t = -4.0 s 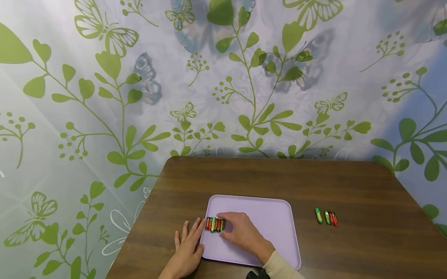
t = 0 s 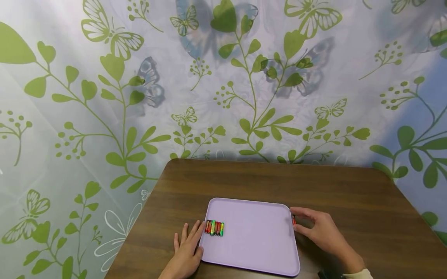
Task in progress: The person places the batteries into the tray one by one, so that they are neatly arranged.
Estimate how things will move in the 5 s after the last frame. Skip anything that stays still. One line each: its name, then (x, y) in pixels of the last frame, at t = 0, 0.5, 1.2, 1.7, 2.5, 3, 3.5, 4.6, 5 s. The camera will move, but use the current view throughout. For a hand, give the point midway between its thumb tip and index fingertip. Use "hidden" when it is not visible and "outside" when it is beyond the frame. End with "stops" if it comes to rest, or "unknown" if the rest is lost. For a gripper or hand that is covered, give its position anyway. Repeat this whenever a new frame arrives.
red and black battery: (293, 220) (260, 221) (235, 225) (227, 228) stops
right hand: (295, 220) (263, 222) (236, 226) (227, 229) (226, 228) (236, 226) (260, 226) (328, 222) (332, 224)

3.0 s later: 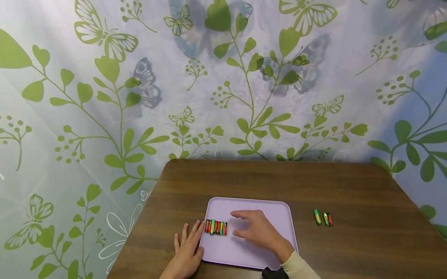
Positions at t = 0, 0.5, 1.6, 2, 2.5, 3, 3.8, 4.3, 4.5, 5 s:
red and black battery: (330, 220) (330, 220) (330, 220) (330, 220) (331, 220) (326, 218) (274, 217) (249, 220) (242, 222) (230, 229)
right hand: (236, 225) (260, 224) (327, 219) (331, 220) (331, 219) (326, 218) (276, 218) (252, 221) (244, 223) (231, 230)

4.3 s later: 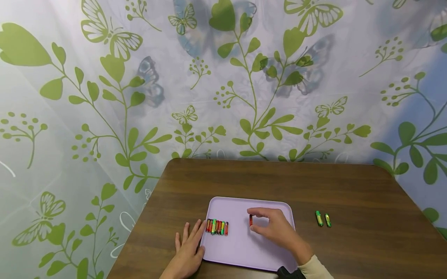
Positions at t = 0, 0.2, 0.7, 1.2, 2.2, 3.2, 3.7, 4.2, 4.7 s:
red and black battery: (251, 220) (243, 221) (231, 228) stops
thin green and yellow battery: (328, 220) (328, 220) (328, 220) (328, 220) (328, 220) (328, 220) (328, 219) (321, 218) (292, 217)
right hand: (253, 221) (245, 222) (233, 229) (229, 229) (263, 223) (327, 217) (329, 220) (322, 217) (294, 218)

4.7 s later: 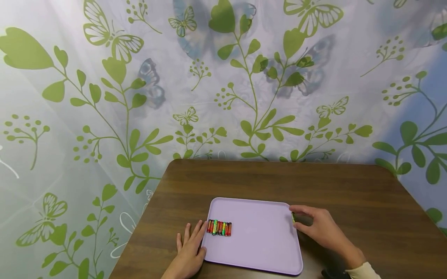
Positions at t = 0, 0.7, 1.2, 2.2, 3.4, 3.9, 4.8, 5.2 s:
thin green and yellow battery: (293, 218) (250, 222) (236, 227) (233, 230) stops
thick green and yellow battery: (320, 219) (320, 219) (320, 219) (320, 219) (320, 219) (320, 219) (318, 218) (297, 218)
right hand: (295, 218) (252, 222) (238, 227) (240, 227) (299, 217) (318, 217) (319, 217) (300, 218)

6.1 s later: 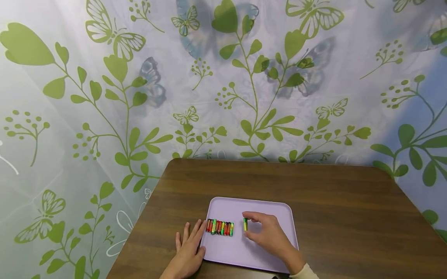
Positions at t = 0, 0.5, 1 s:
thick green and yellow battery: (246, 225) (235, 229) (235, 228)
right hand: (247, 225) (237, 230) (236, 229)

